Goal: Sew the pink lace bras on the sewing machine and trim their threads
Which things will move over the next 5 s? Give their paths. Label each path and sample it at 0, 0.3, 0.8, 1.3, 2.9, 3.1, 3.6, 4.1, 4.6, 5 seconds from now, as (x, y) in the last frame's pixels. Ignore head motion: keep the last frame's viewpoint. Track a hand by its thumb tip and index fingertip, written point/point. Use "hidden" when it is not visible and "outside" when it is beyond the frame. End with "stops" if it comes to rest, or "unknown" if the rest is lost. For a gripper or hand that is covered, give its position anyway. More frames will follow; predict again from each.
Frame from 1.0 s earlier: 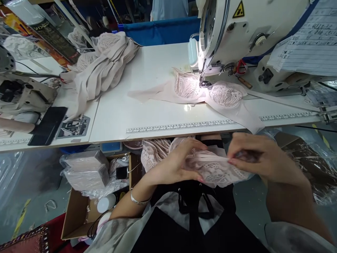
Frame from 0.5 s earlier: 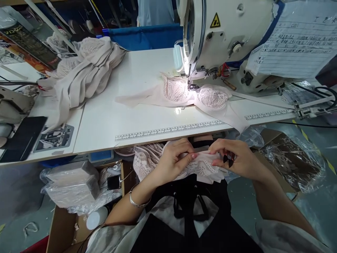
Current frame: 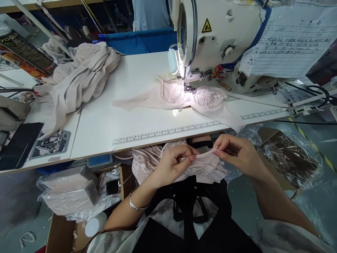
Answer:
pink lace bra: (200, 165) (204, 166) (204, 165) (204, 166) hidden (160, 175) (170, 167) (170, 160) (167, 165) (168, 171)
thread snips: (232, 150) (230, 151) (235, 143) (220, 150) hidden (225, 151) (212, 164) (192, 145) (195, 153) (201, 150)
left hand: (196, 156)/(189, 164) (204, 160)/(198, 156) (211, 153)/(206, 158) (211, 154)/(206, 160) unknown
right hand: (214, 150)/(221, 154) (212, 152)/(221, 151) (224, 141)/(218, 151) (205, 151)/(207, 150) unknown

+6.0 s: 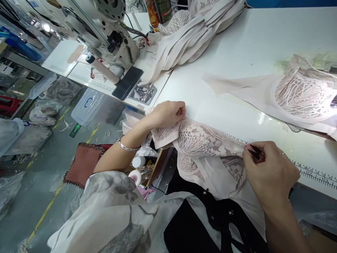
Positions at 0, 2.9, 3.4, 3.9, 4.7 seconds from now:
pink lace bra: (195, 146) (242, 168) stops
pink lace bra: (316, 105) (330, 120) (317, 122) (310, 118) (319, 118)
thread snips: (256, 153) hidden hidden outside outside
left hand: (181, 117)/(181, 117) (314, 114)/(303, 122) (304, 110)/(308, 114) (301, 100)/(306, 109) (311, 124)/(323, 114)

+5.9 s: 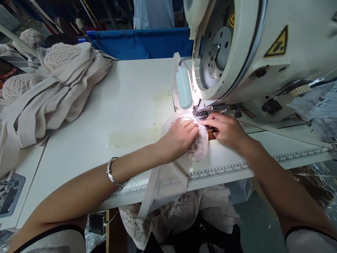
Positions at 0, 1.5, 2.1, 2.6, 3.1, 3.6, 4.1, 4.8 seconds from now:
pink lace bra: (187, 118) (175, 111) (178, 113) (177, 110) (173, 110) (170, 108) (168, 105) (167, 102)
thread snips: (213, 130) (214, 135) (217, 138) (215, 135) (217, 140) (215, 137) (216, 136) (217, 134)
left hand: (192, 135)/(197, 134) (188, 130)/(193, 137) (194, 143)/(193, 132) (193, 131)/(190, 126) (190, 135)/(189, 131) (194, 129)/(189, 129) (191, 127)/(192, 129) (186, 125)/(193, 126)
right hand: (208, 125)/(198, 123) (212, 124)/(197, 127) (205, 129)/(200, 135) (210, 126)/(196, 126) (203, 131)/(198, 134) (207, 128)/(198, 130) (208, 128)/(200, 130) (218, 127)/(201, 130)

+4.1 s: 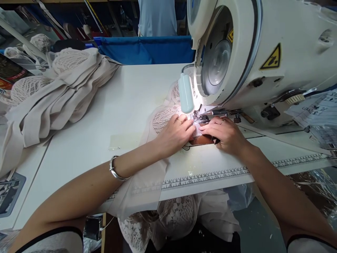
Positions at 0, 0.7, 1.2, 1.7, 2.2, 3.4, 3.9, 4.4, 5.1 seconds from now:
pink lace bra: (172, 111) (170, 107) (158, 98) (170, 106) stops
pink lace bra: (53, 82) (53, 82) (53, 82) (49, 87) (130, 133) (179, 177) (172, 185) (168, 177) (199, 179)
thread snips: (216, 141) (217, 139) (217, 137) (221, 154) (259, 202) (185, 167) (182, 182) (183, 181) (209, 168)
left hand: (192, 131)/(193, 132) (187, 128)/(194, 130) (178, 118)/(182, 115) (54, 93)/(46, 97) (101, 143)/(109, 128) (183, 182)/(173, 191) unknown
right hand: (208, 132)/(200, 134) (218, 132)/(202, 133) (218, 129)/(205, 135) (216, 145)/(205, 151) (213, 182)/(203, 209) (178, 170)/(185, 178) (170, 187)/(188, 192) (172, 183)/(187, 192) (204, 174)/(208, 178)

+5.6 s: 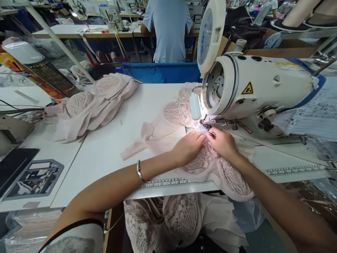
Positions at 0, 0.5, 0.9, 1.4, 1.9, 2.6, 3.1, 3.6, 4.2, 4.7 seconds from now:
pink lace bra: (212, 163) (214, 169) (215, 168) (215, 168) (215, 167) (208, 157) (206, 157) (206, 153) (205, 151) (206, 148)
thread snips: (211, 135) (208, 142) (206, 144) (205, 143) (209, 144) (209, 139) (220, 152) (214, 146) stops
left hand: (203, 146)/(204, 142) (207, 155)/(202, 138) (206, 154)/(203, 137) (207, 153)/(202, 134) (205, 151)/(202, 138) (199, 144)/(197, 142) (203, 149)/(204, 148) (204, 147)/(199, 146) (203, 148)/(201, 141) (202, 146)/(202, 139)
right hand: (207, 135)/(208, 138) (208, 137)/(206, 139) (207, 138)/(201, 136) (209, 138)/(201, 134) (212, 141)/(203, 135) (210, 137)/(206, 139) (218, 148)/(213, 144) (219, 145)/(202, 134) (219, 141)/(202, 135) (217, 137)/(205, 136)

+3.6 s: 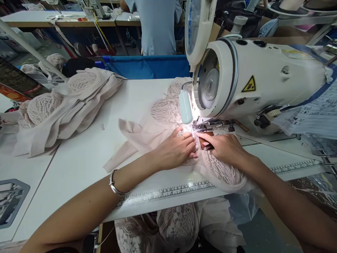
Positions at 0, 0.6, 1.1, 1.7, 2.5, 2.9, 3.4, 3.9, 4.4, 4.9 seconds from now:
pink lace bra: (167, 108) (167, 108) (167, 108) (167, 108) (167, 108) (154, 102) (109, 97) (107, 100) hidden hidden
pink lace bra: (201, 156) (200, 155) (200, 150) (202, 150) (196, 139) (194, 138) (196, 143) stops
thread snips: (209, 147) (209, 146) (209, 144) (216, 152) (210, 140) (214, 158) (155, 146) (157, 120) (177, 155) (197, 211)
left hand: (198, 151)/(194, 149) (197, 152)/(195, 143) (196, 149)/(196, 141) (198, 150)/(195, 143) (191, 139)/(191, 135) (156, 91)/(149, 91) (72, 71)/(90, 58) (70, 68)/(87, 56) unknown
right hand: (215, 146)/(196, 135) (214, 142)/(196, 136) (212, 138)/(199, 137) (220, 144)/(203, 143) (207, 138)/(199, 133) (211, 154)/(204, 151) (148, 131)/(152, 150) (158, 102)/(157, 111) (161, 137)/(161, 149) unknown

